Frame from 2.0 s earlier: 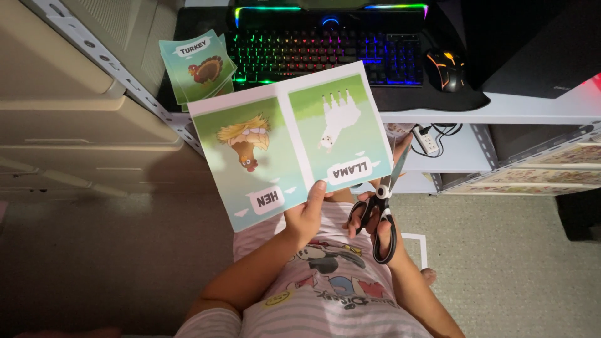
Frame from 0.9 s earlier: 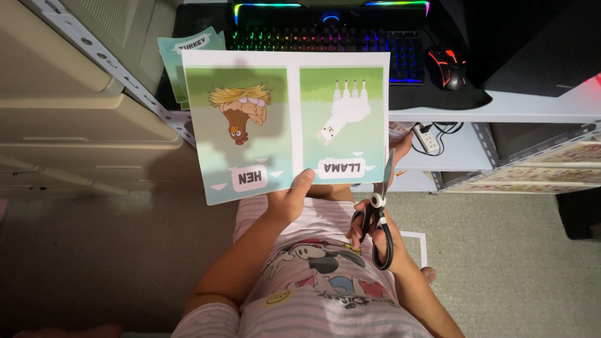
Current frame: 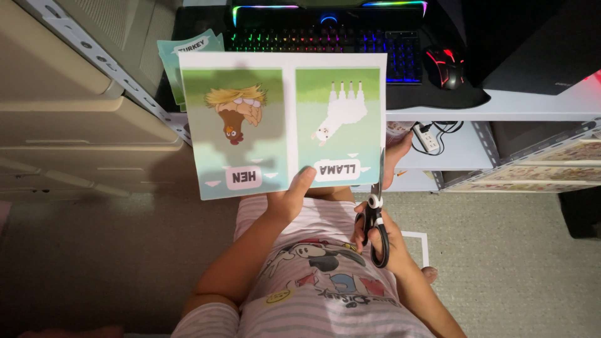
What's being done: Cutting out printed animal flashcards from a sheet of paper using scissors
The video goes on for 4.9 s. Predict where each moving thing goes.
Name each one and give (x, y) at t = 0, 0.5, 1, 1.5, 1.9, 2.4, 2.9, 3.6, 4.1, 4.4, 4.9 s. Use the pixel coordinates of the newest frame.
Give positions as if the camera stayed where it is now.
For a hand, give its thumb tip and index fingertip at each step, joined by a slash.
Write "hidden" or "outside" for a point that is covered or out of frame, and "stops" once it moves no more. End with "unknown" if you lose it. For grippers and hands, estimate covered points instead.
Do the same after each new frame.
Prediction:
hen and llama flashcard sheet: (289, 127) (287, 131) (287, 133) (287, 134) (288, 136) (299, 141) (302, 146) (306, 151) (313, 158) stops
black and white scissors: (376, 207) (374, 209) (373, 208) (372, 208) (373, 207) (378, 204) (382, 204) (383, 208) (391, 206) (390, 206) (397, 200)
left hand: (315, 172)/(298, 144) (314, 170)/(295, 141) (316, 172)/(294, 141) (315, 174)/(294, 143) (317, 178)/(298, 147) (322, 189)/(307, 162) (323, 197)/(310, 172) (326, 210)/(314, 188) (331, 203)/(317, 178) (329, 203)/(320, 181) (330, 206)/(327, 188)
right hand: (373, 232)/(355, 209) (373, 237)/(353, 210) (371, 235)/(353, 210) (367, 233)/(353, 212) (366, 231)/(354, 211) (373, 228)/(358, 206) (367, 224)/(359, 206) (365, 217)/(364, 217) (369, 217)/(368, 206) (368, 216)/(368, 213) (370, 219)/(370, 194)

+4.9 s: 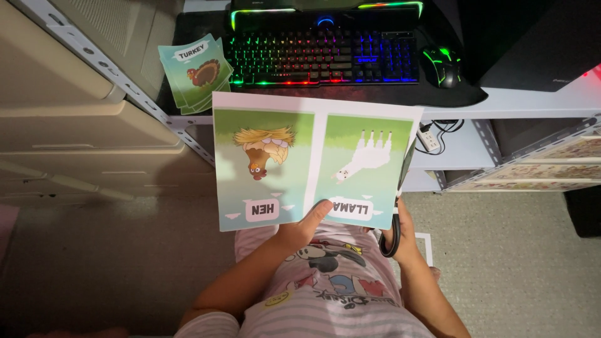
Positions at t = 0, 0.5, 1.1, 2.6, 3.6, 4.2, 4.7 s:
hen and llama flashcard sheet: (315, 163) (316, 164) (320, 169) (283, 111) (305, 116) (304, 123) (304, 124)
black and white scissors: (397, 201) (397, 202) (400, 202) (381, 204) (381, 207) (384, 204) (385, 203)
left hand: (331, 207)/(328, 189) (331, 207)/(329, 191) (337, 208)/(318, 175) (281, 159)/(254, 140) (289, 164)/(267, 141) (289, 172)/(269, 150) (291, 175)/(270, 155)
right hand: (371, 220)/(371, 195) (377, 217)/(376, 200) (380, 217)/(382, 187) (365, 225)/(364, 207) (372, 239)/(361, 201) (378, 237)/(364, 198) (378, 234)/(366, 198)

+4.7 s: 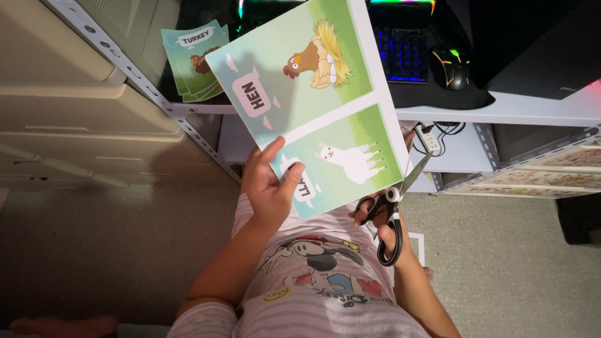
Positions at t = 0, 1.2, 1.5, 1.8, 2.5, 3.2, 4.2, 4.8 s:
hen and llama flashcard sheet: (316, 115) (319, 131) (314, 122) (319, 110) (318, 103) (320, 102) (319, 103) (336, 118)
black and white scissors: (392, 200) (400, 196) (394, 199) (386, 203) (379, 205) (378, 206) (376, 205) (385, 204)
left hand: (299, 167)/(280, 145) (312, 184)/(293, 158) (307, 174)/(295, 154) (310, 167)/(287, 130) (303, 157)/(287, 124) (300, 155)/(287, 119) (300, 157)/(287, 121) (309, 172)/(300, 135)
right hand: (384, 230)/(372, 194) (399, 224)/(371, 208) (394, 228)/(373, 196) (387, 235)/(364, 201) (381, 238)/(358, 209) (381, 235)/(358, 212) (374, 232)/(358, 213) (380, 230)/(362, 208)

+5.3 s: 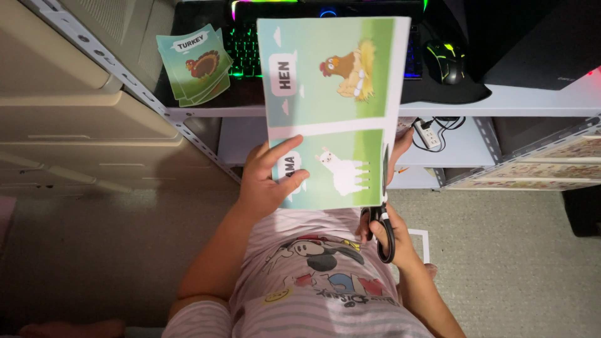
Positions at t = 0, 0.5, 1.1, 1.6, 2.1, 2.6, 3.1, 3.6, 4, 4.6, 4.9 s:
hen and llama flashcard sheet: (332, 122) (339, 130) (343, 136) (345, 144) (343, 146) (339, 154) (345, 163) (344, 165) (346, 171) (346, 175) (350, 184)
black and white scissors: (384, 202) (387, 200) (391, 200) (391, 198) (389, 198) (394, 198) (395, 195) (394, 195) (396, 195) (396, 197) (402, 192)
left hand: (305, 174)/(297, 139) (315, 178)/(310, 146) (315, 182)/(310, 149) (313, 191)/(309, 157) (311, 188)/(305, 151) (312, 176)/(309, 141) (314, 181)/(314, 147) (314, 184)/(315, 150) (315, 189)/(315, 154) (313, 196)/(315, 159) (317, 202)/(318, 164)
right hand: (371, 222)/(361, 211) (371, 218)/(367, 214) (367, 220)/(367, 208) (372, 219)/(369, 202) (370, 220)/(367, 206) (373, 224)/(372, 197) (374, 221)/(374, 194) (373, 220)/(374, 193) (375, 217)/(375, 194) stops

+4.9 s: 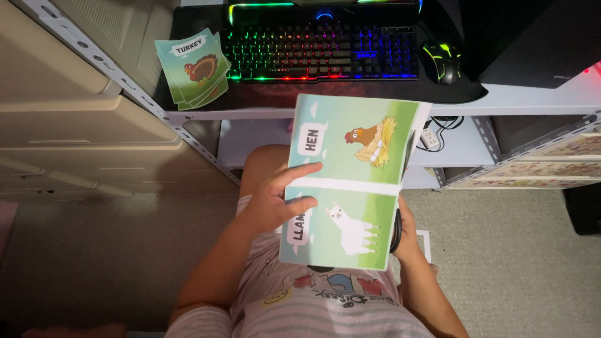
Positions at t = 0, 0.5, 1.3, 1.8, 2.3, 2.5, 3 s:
hen and llama flashcard sheet: (348, 184) (349, 186) (354, 193) (361, 200) (361, 198) (357, 195) (353, 198)
black and white scissors: (401, 192) (401, 192) (410, 194) (425, 187) (428, 188) stops
left hand: (315, 203)/(316, 165) (316, 206)/(318, 168) (321, 211)/(327, 173) (330, 212)/(340, 176) (330, 212)/(338, 173) (326, 208)/(334, 170) (320, 204)/(331, 169)
right hand: (369, 217)/(373, 198) (373, 212)/(377, 193) (386, 203)/(386, 184) (404, 198)/(401, 177) (404, 198)/(402, 178) (401, 199)/(402, 180) (405, 201)/(409, 179)

